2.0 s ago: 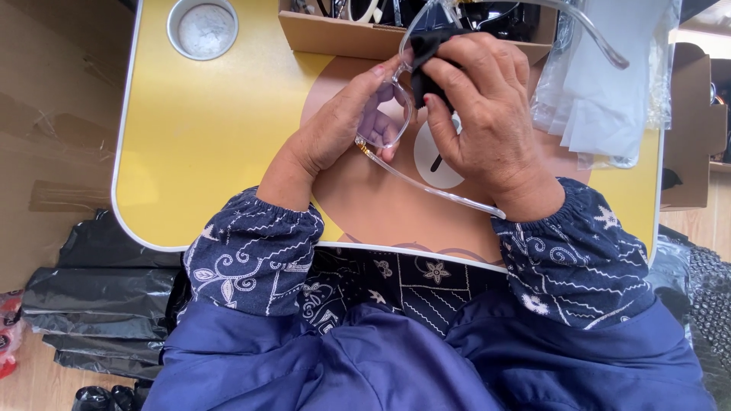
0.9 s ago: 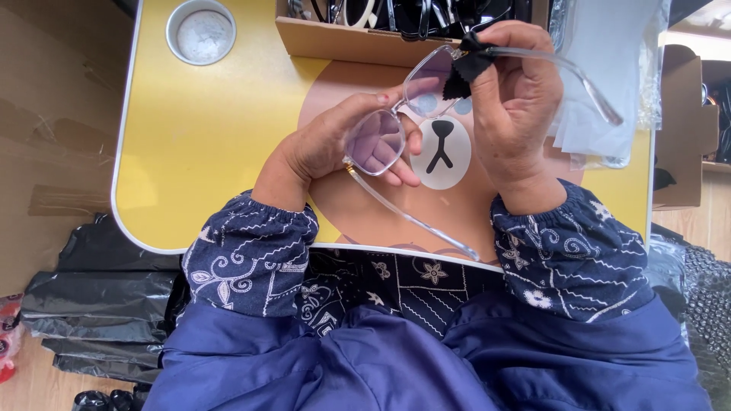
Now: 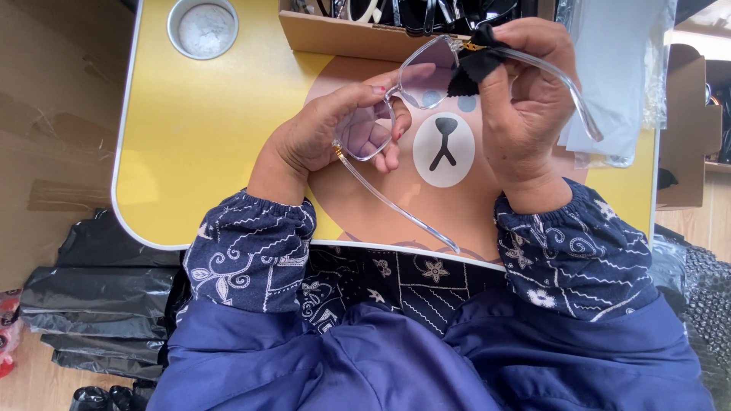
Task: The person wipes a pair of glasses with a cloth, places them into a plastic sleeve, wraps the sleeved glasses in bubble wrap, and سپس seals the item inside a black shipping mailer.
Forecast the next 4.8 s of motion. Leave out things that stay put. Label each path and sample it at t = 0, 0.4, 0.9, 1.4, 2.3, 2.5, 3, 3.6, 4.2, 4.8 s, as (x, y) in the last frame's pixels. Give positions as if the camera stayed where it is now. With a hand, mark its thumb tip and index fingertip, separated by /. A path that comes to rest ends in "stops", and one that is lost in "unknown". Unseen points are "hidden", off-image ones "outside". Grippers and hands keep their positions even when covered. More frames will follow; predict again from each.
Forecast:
clear-framed glasses with gold hinges: (392, 91) (388, 84) (384, 110) (410, 169) (318, 127) (325, 129) (325, 162) (321, 142) (355, 115) (347, 105)
black cleaning cloth: (475, 63) (496, 60) (488, 56) (444, 78) (395, 122) (397, 121) (399, 122) (398, 126) (326, 165) (333, 138)
left hand: (385, 93)/(430, 72) (382, 87)/(423, 61) (384, 69)/(424, 60) (395, 110)/(403, 115) (261, 157)/(260, 154) (250, 142)/(266, 151) (251, 215)/(274, 165) (269, 194)/(296, 146) (307, 163)/(331, 121) (278, 150)/(329, 120)
right hand: (487, 51)/(501, 41) (522, 44)/(531, 37) (518, 43)/(532, 34) (466, 57)/(473, 48) (409, 111)/(411, 96) (412, 109)/(413, 97) (416, 113)/(414, 98) (416, 103)/(412, 89) (352, 221)/(329, 183) (336, 223)/(319, 148)

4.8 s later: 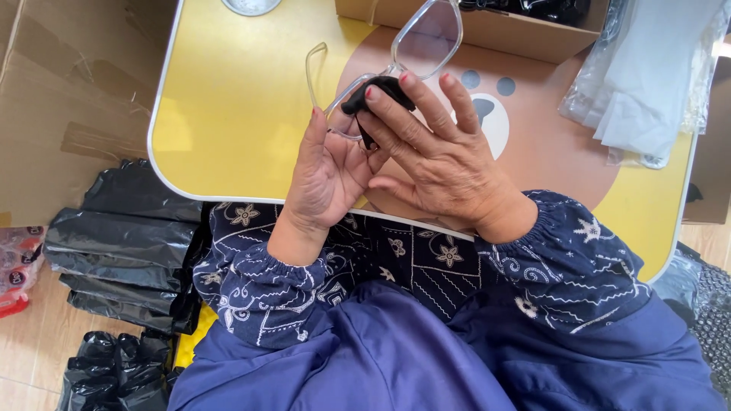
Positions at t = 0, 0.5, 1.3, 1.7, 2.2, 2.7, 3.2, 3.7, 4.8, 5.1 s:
clear-framed glasses with gold hinges: (392, 70) (394, 79) (392, 111) (391, 117) (356, 107) (384, 110) (402, 114) (406, 125) (407, 136) (405, 131)
black cleaning cloth: (375, 100) (439, 53) (431, 97) (427, 90) (378, 121) (416, 80) (429, 101) (442, 102) (442, 105) (452, 99)
left hand: (319, 107)/(370, 85) (329, 115)/(370, 85) (279, 126)/(355, 86) (254, 121)/(337, 70) (334, 108)/(386, 88) (370, 111)/(395, 90) (401, 121)/(408, 81) (415, 135)/(400, 70) (422, 152)/(418, 80) (419, 145)/(414, 81)
right hand: (368, 186)/(360, 110) (428, 103)/(440, 33) (449, 101)/(478, 58) (444, 123)/(490, 99) (394, 159)/(387, 160) (453, 102)/(435, 89) (432, 93)/(431, 85) (431, 99)/(438, 74) (424, 115)/(427, 98) (447, 96)/(432, 103)

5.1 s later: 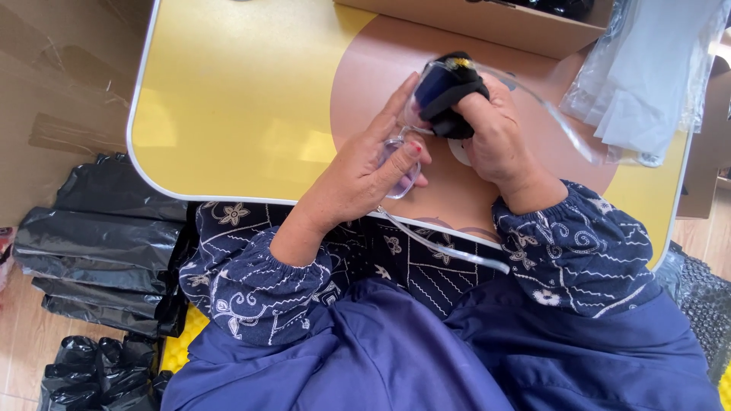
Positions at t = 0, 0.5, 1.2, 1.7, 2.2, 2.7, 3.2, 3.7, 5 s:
black cleaning cloth: (452, 97) (452, 95) (449, 98) (446, 99) (445, 104) (439, 105) (459, 97) (455, 92) (448, 99)
left hand: (420, 145)/(413, 77) (414, 138)/(397, 69) (428, 159)/(426, 81) (429, 165)/(426, 86) (416, 147)/(405, 75) (425, 157)/(418, 81) (419, 149)/(410, 77) (428, 161)/(423, 87) (417, 146)/(410, 78)
right hand: (448, 93)/(431, 100) (446, 87)/(430, 83) (440, 89)/(434, 100) (441, 84)/(432, 99) (427, 112)/(425, 95) (425, 101)/(430, 103) (456, 120)/(442, 106) (441, 79)/(439, 96) (447, 126)/(431, 104)

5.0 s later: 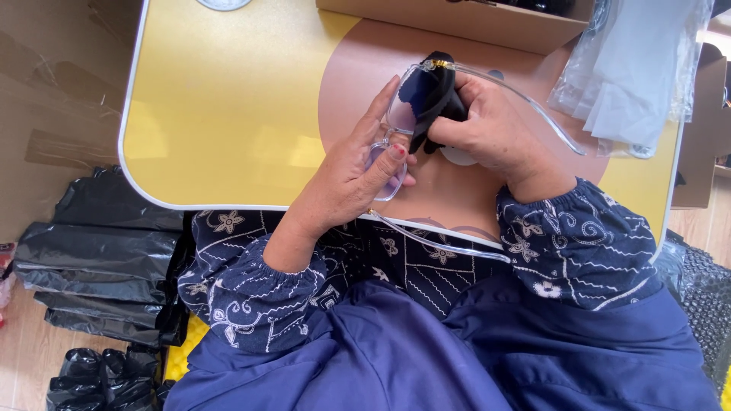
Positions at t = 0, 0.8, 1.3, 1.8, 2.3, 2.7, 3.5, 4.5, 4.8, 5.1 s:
clear-framed glasses with gold hinges: (389, 134) (396, 138) (395, 138) (382, 123) (320, 95) (320, 94) (316, 94) (335, 99) (328, 98) (311, 95)
black cleaning cloth: (434, 99) (436, 102) (429, 93) (444, 88) (381, 135) (365, 121) (367, 122) (374, 118) (379, 115) (367, 134)
left hand: (404, 147)/(395, 80) (408, 155)/(407, 88) (408, 156)/(401, 86) (391, 137)/(378, 71) (302, 93)/(288, 52) (297, 93)/(322, 59) (291, 92)/(318, 56) (311, 93)/(348, 62) (302, 94)/(339, 58) (280, 89)/(316, 53)
right hand: (434, 126)/(418, 105) (426, 130)/(417, 118) (423, 82)/(424, 102) (441, 104)/(423, 70) (402, 153)/(359, 136) (404, 154)/(353, 121) (400, 165)/(356, 125) (352, 138)/(348, 115) (354, 131)/(352, 104) (380, 147)/(342, 142)

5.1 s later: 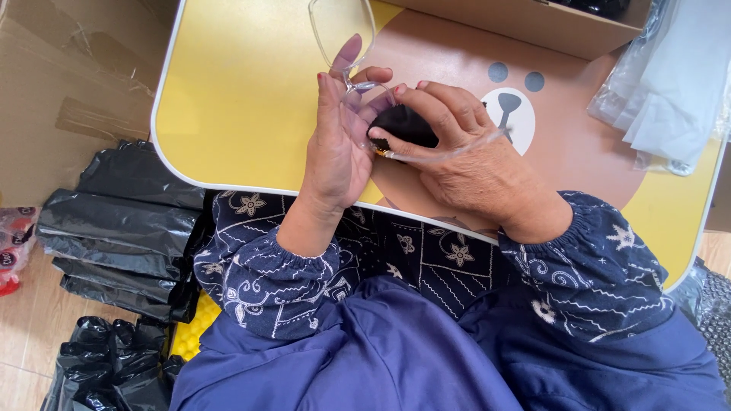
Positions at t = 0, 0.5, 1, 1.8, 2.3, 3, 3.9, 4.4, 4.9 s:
clear-framed glasses with gold hinges: (348, 83) (369, 89) (370, 89) (348, 83) (357, 85) (430, 103) (431, 100) (434, 101) (438, 102)
black cleaning cloth: (403, 128) (395, 134) (406, 120) (423, 106) (456, 122) stops
left hand: (320, 75)/(356, 41) (341, 80)/(384, 50) (344, 82)/(385, 55) (323, 76)/(354, 45) (341, 84)/(358, 49) (426, 97)/(452, 95) (343, 29)/(405, 37) (384, 63)/(404, 35) (397, 84)/(402, 38)
right hand: (411, 142)/(375, 134) (407, 161)/(376, 141) (388, 144)/(381, 116) (441, 128)/(404, 94) (438, 135)/(427, 122) (559, 48)/(511, 62) (531, 53)/(503, 77) (482, 91)/(484, 81) (470, 95)/(479, 78)

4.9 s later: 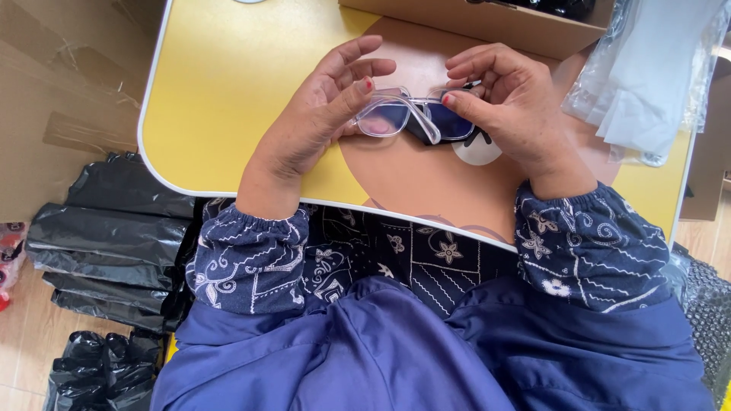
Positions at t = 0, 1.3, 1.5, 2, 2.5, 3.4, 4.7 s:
clear-framed glasses with gold hinges: (416, 103) (404, 88) (422, 80) (425, 87) (428, 90) (434, 88) (434, 88)
left hand: (372, 86)/(377, 43) (398, 93)/(371, 33) (398, 89)/(382, 47) (402, 96)/(400, 62) (410, 104)/(403, 68) (555, 109)/(580, 87) (556, 91)/(580, 74)
right hand: (446, 95)/(453, 79) (447, 96)/(440, 97) (468, 73)/(460, 84) (470, 74)/(459, 72) (481, 55)/(479, 61) (650, 42)/(673, 17) (628, 60)/(681, 3)

